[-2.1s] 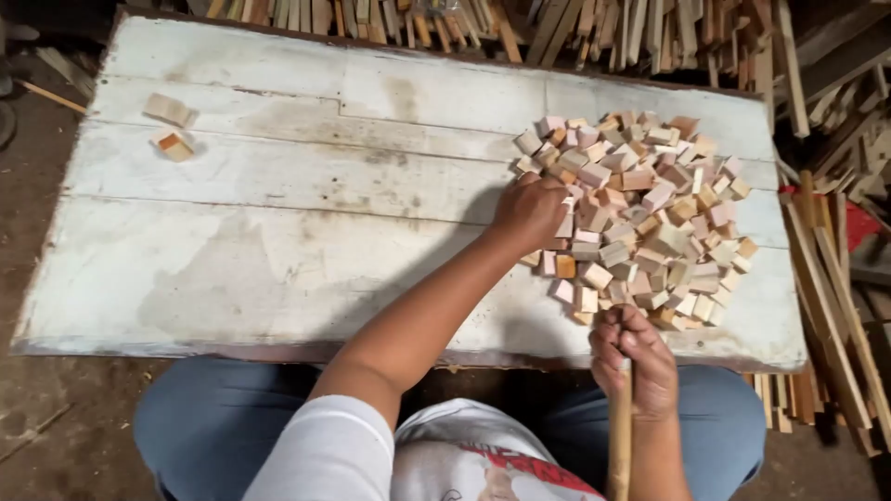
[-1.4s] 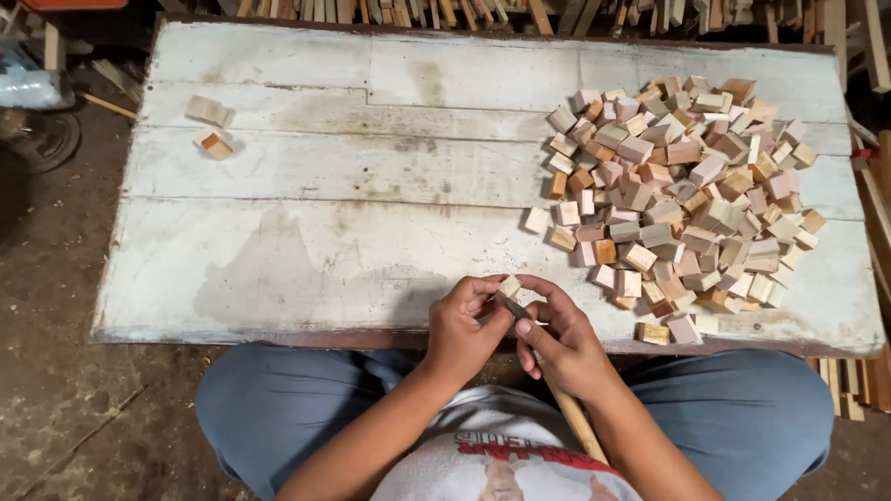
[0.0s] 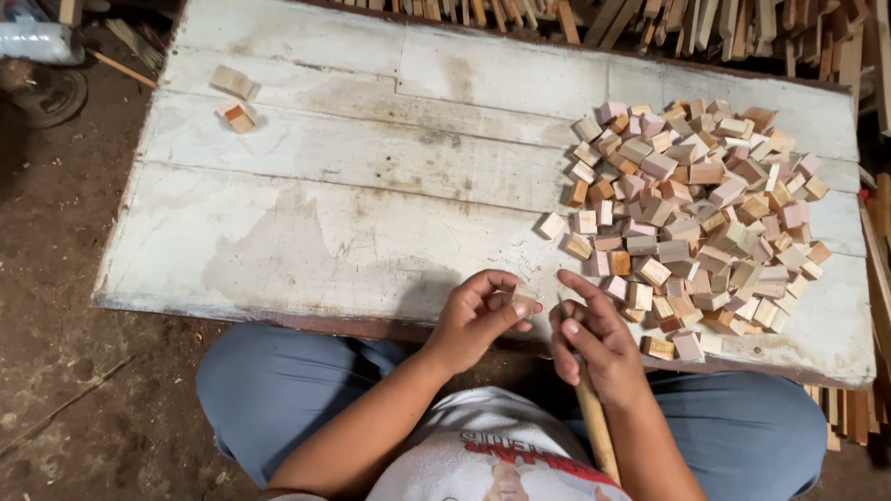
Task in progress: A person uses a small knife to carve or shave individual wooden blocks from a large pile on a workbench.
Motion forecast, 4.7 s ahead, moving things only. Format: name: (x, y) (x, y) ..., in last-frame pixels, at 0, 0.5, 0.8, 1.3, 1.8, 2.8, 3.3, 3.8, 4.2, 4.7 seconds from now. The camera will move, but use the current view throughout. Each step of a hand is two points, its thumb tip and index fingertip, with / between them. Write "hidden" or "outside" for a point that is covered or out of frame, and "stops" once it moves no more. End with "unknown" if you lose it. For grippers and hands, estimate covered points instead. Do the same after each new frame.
left hand: (522, 305)/(520, 285) (524, 316)/(522, 296) (528, 328)/(531, 300) (532, 329)/(524, 301) (529, 317)/(520, 291) (526, 313)/(522, 288) (525, 311)/(525, 290) (527, 316)/(526, 290) (532, 317)/(532, 290) (527, 297)/(534, 275)
right hand: (568, 323)/(563, 276) (545, 337)/(536, 295) (562, 323)/(548, 292) (566, 321)/(553, 293) (554, 324)/(541, 296) (543, 331)/(536, 287) (547, 328)/(536, 294) (550, 330)/(540, 289) (559, 321)/(548, 293) (570, 316)/(560, 291)

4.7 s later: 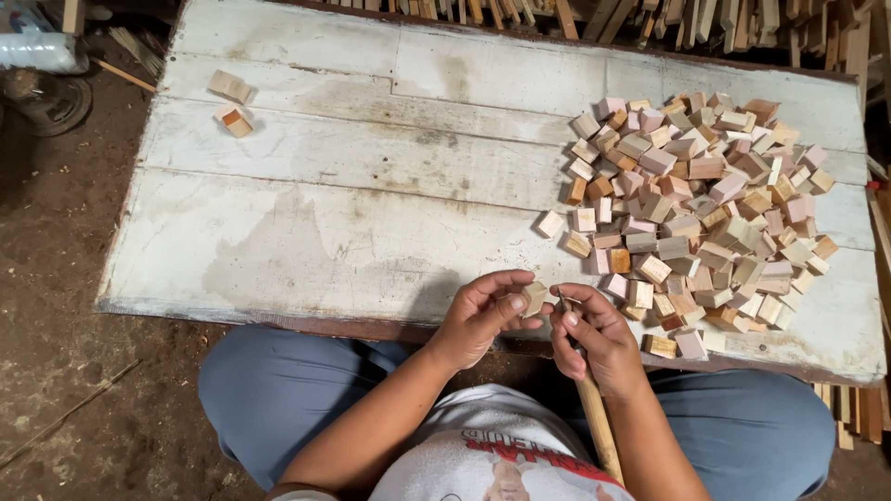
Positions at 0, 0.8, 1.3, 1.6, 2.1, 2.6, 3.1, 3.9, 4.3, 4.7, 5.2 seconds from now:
left hand: (526, 297)/(533, 275) (525, 309)/(523, 295) (532, 310)/(530, 292) (528, 317)/(527, 295) (524, 320)/(526, 295) (522, 317)/(522, 293) (526, 314)/(520, 278) (523, 313)/(516, 298) (533, 312)/(519, 301) (527, 307)/(514, 297) (535, 311)/(526, 292)
right hand: (570, 315)/(560, 290) (546, 329)/(533, 292) (553, 330)/(540, 288) (550, 331)/(539, 297) (553, 325)/(539, 301) (559, 328)/(548, 285) (559, 320)/(553, 277) (539, 323)/(534, 282) (561, 309)/(549, 283) (545, 318)/(536, 286) (578, 306)/(566, 277)

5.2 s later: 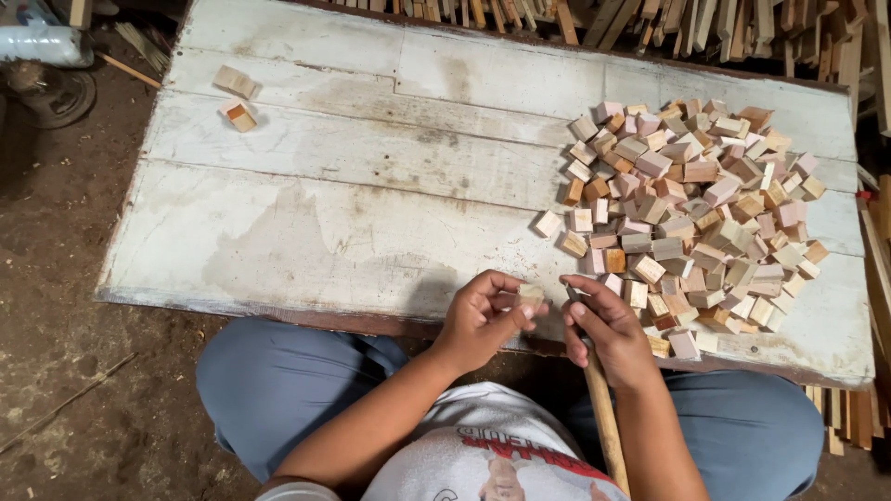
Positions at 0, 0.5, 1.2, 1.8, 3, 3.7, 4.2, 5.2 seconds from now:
carving knife with long wooden handle: (600, 394) (578, 405) (580, 405) (589, 406) (580, 405) (581, 407) (588, 405) (580, 404)
right hand: (578, 305)/(566, 276) (549, 326)/(539, 286) (549, 328)/(540, 283) (564, 323)/(550, 292) (550, 330)/(544, 282) (550, 335)/(540, 291) (563, 325)/(551, 283) (549, 326)/(541, 287)

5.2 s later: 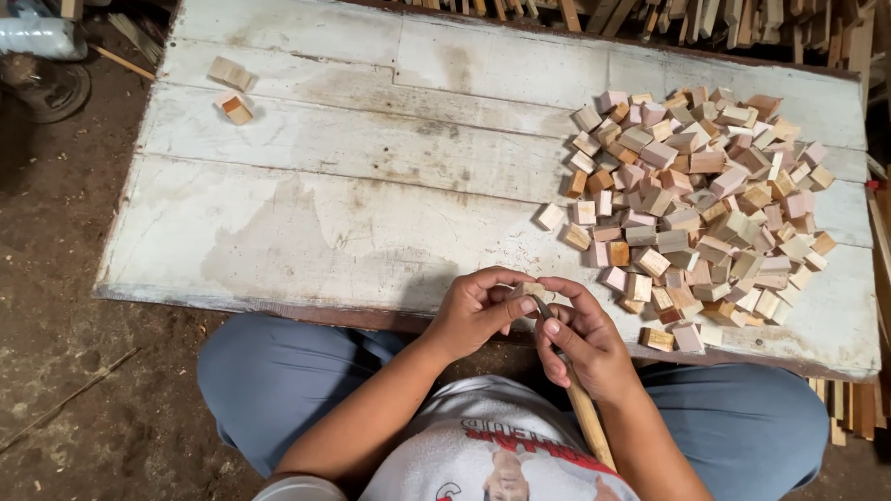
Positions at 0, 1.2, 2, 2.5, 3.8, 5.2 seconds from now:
carving knife with long wooden handle: (581, 399) (582, 401) (581, 397) (592, 391) (583, 373) (404, 226)
small tan wooden block: (535, 291) (530, 293) (521, 289) (530, 290) (516, 280) (211, 104)
oblong grayish wooden block: (231, 74) (231, 74) (231, 74) (231, 74) (231, 74) (233, 97)
left hand: (529, 304)/(531, 281) (526, 305)/(529, 289) (519, 299)/(520, 271) (531, 304)/(535, 277) (514, 287)/(520, 268) (238, 124)/(214, 95)
right hand: (549, 321)/(541, 282) (553, 325)/(543, 291) (554, 319)/(541, 284) (568, 307)/(558, 276) (556, 282)/(545, 254) (322, 129)/(320, 117)

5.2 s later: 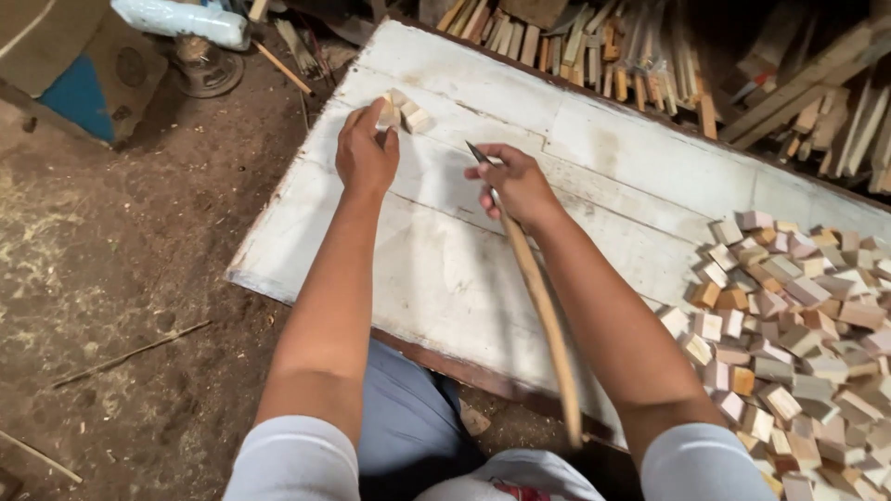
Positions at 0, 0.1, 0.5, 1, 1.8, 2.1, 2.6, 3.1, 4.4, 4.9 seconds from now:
carving knife with long wooden handle: (535, 281) (556, 307) (702, 500) outside outside outside outside outside outside outside
small tan wooden block: (386, 114) (385, 111) (414, 91) stops
small cream wooden block: (672, 321) (672, 321) (672, 321) (672, 321) (712, 385) (696, 386) (703, 396) (696, 401) (698, 404) (690, 399)
wooden block with orange end: hidden hidden (426, 119) (480, 149) stops
oblong grayish wooden block: (409, 113) (411, 113) (436, 107) stops
left hand: (392, 134)/(380, 101) (395, 136)/(374, 94) (411, 141)/(403, 114) (598, 240)/(588, 209) (688, 393)/(695, 371) (677, 397)/(683, 372) (692, 409)/(692, 382) (690, 405)/(689, 378) (698, 420)/(694, 390) (684, 416)/(678, 383)
right hand: (486, 166)/(482, 151) (501, 189)/(494, 171) (695, 404)/(682, 365) (796, 466)/(788, 424) (706, 414)/(709, 372) (693, 414)/(692, 371) (718, 408)/(713, 372) (724, 446)/(716, 390) (717, 454)/(711, 407) (717, 463)/(717, 408)

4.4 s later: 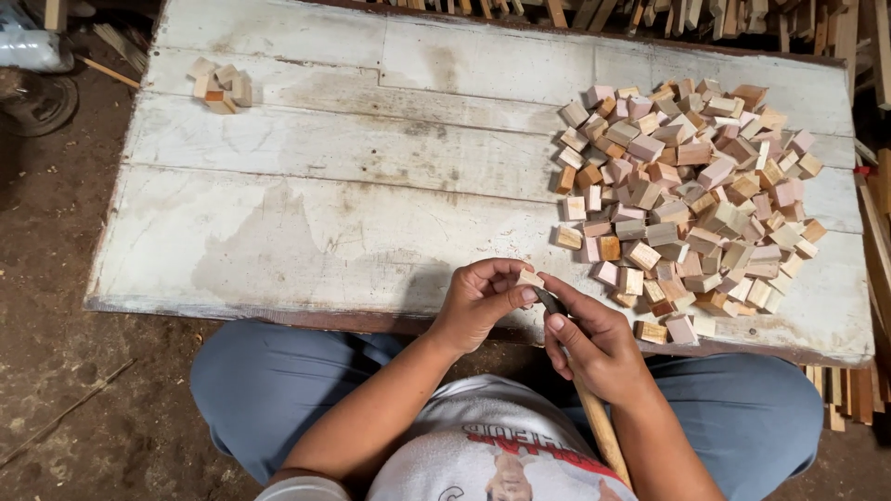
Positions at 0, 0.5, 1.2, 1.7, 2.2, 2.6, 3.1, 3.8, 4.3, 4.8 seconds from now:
right hand: (560, 319)/(547, 280) (552, 324)/(544, 278) (567, 322)/(556, 274) (558, 321)/(546, 283) (563, 318)/(553, 276) (564, 320)/(558, 265) (555, 322)/(547, 275) (569, 303)/(557, 268) (562, 313)/(553, 272) (551, 321)/(540, 280)

